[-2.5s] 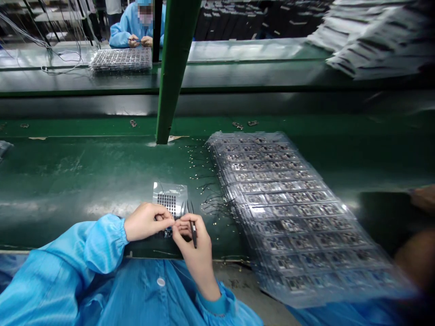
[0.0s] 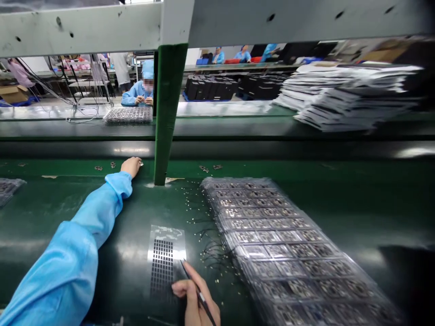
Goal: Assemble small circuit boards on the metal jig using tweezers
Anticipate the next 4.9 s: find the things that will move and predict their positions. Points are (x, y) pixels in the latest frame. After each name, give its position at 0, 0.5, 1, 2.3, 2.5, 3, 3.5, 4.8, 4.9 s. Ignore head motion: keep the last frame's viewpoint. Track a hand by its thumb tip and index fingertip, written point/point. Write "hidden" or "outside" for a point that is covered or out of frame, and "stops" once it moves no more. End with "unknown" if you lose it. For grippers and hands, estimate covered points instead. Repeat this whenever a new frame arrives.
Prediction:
black tweezers: (198, 293) (186, 284) (187, 285) (186, 282) (186, 282) (195, 287) (217, 307) (202, 288) (201, 287)
small circuit board: (141, 163) (164, 263) (163, 277) (162, 283) (161, 283) (160, 281) (168, 294) (161, 288) (161, 287)
left hand: (139, 163)/(142, 162) (167, 275)/(169, 269) (165, 264)/(164, 267) (164, 271)/(164, 274) (164, 272)/(165, 271) (163, 266)/(160, 272) (172, 283)/(169, 290) (167, 275)/(160, 280) (167, 275)/(160, 280)
right hand: (190, 276)/(183, 263) (165, 282)/(171, 264) (164, 282)/(172, 272) (168, 276)/(173, 274) (167, 276)/(173, 275) (189, 278)/(183, 270) (199, 291)/(194, 285) (186, 276)/(192, 281) (184, 275)/(191, 282)

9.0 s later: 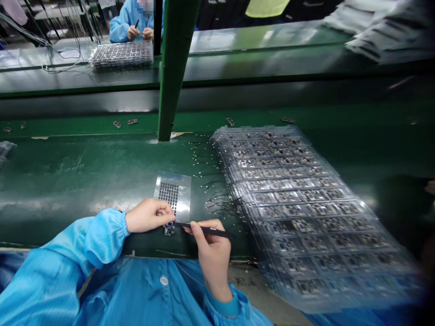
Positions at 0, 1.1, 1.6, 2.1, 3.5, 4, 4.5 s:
black tweezers: (203, 229) (203, 230) (198, 224) (196, 224) (194, 225) hidden hidden
small circuit board: (170, 228) (170, 225) (172, 223) (172, 225) (173, 225) (169, 225) (128, 128)
left hand: (175, 218)/(170, 222) (174, 216)/(170, 219) (174, 214)/(172, 217) (174, 215)/(172, 219) (174, 221)/(178, 214) (175, 223)/(178, 214) (128, 116)/(123, 114)
right hand: (191, 221)/(195, 227) (193, 221)/(196, 228) (179, 219)/(183, 216) (178, 220)/(182, 217) (177, 222)/(181, 217) unknown

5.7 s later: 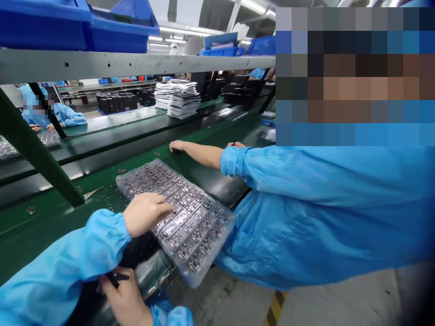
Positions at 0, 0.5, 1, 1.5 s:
black tweezers: (116, 277) (124, 266) (106, 278) (109, 283)
small circuit board with black wire: hidden (84, 285) (85, 289) (91, 293)
left hand: (171, 214)/(172, 212) (82, 286)/(93, 274) (83, 289)/(84, 291) (94, 286)/(98, 285)
right hand: (102, 277)/(92, 277) (112, 264)/(112, 253) (88, 296)/(88, 276) (91, 296)/(95, 281)

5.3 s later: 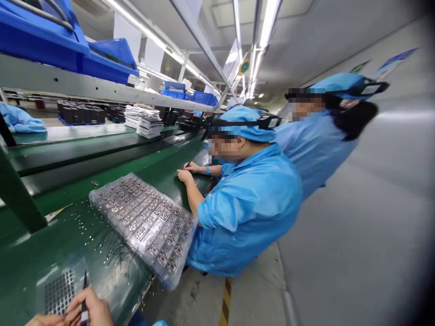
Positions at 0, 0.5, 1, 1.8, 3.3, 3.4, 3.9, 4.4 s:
black tweezers: hidden hidden (88, 314) (121, 291) (103, 268) (103, 269) (102, 268) (107, 278)
small circuit board with black wire: hidden hidden hidden outside (68, 325) outside (68, 324) outside

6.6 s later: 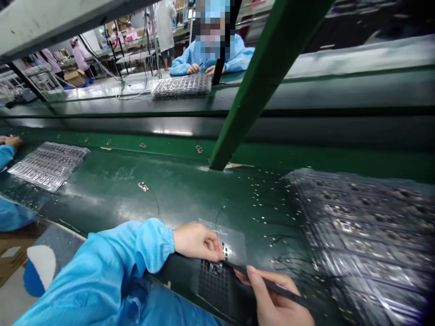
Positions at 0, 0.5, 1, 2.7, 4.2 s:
black tweezers: (268, 284) hidden hidden (271, 267) (267, 276)
small circuit board with black wire: (216, 265) (221, 262) (223, 267) hidden (152, 187)
small circuit board: hidden hidden hidden (233, 254) (230, 266)
left hand: (218, 259)/(221, 258) (227, 258)/(226, 254) (227, 262)/(231, 260) unknown

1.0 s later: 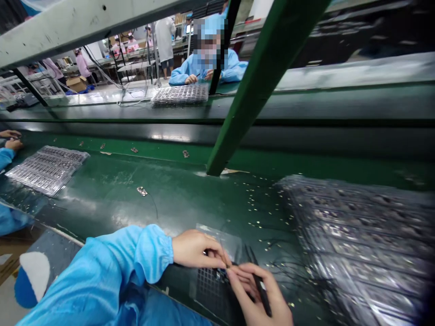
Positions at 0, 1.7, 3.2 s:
black tweezers: hidden (268, 272) (265, 281)
small circuit board with black wire: (222, 273) hidden (152, 191)
small circuit board: hidden (231, 259) (229, 272)

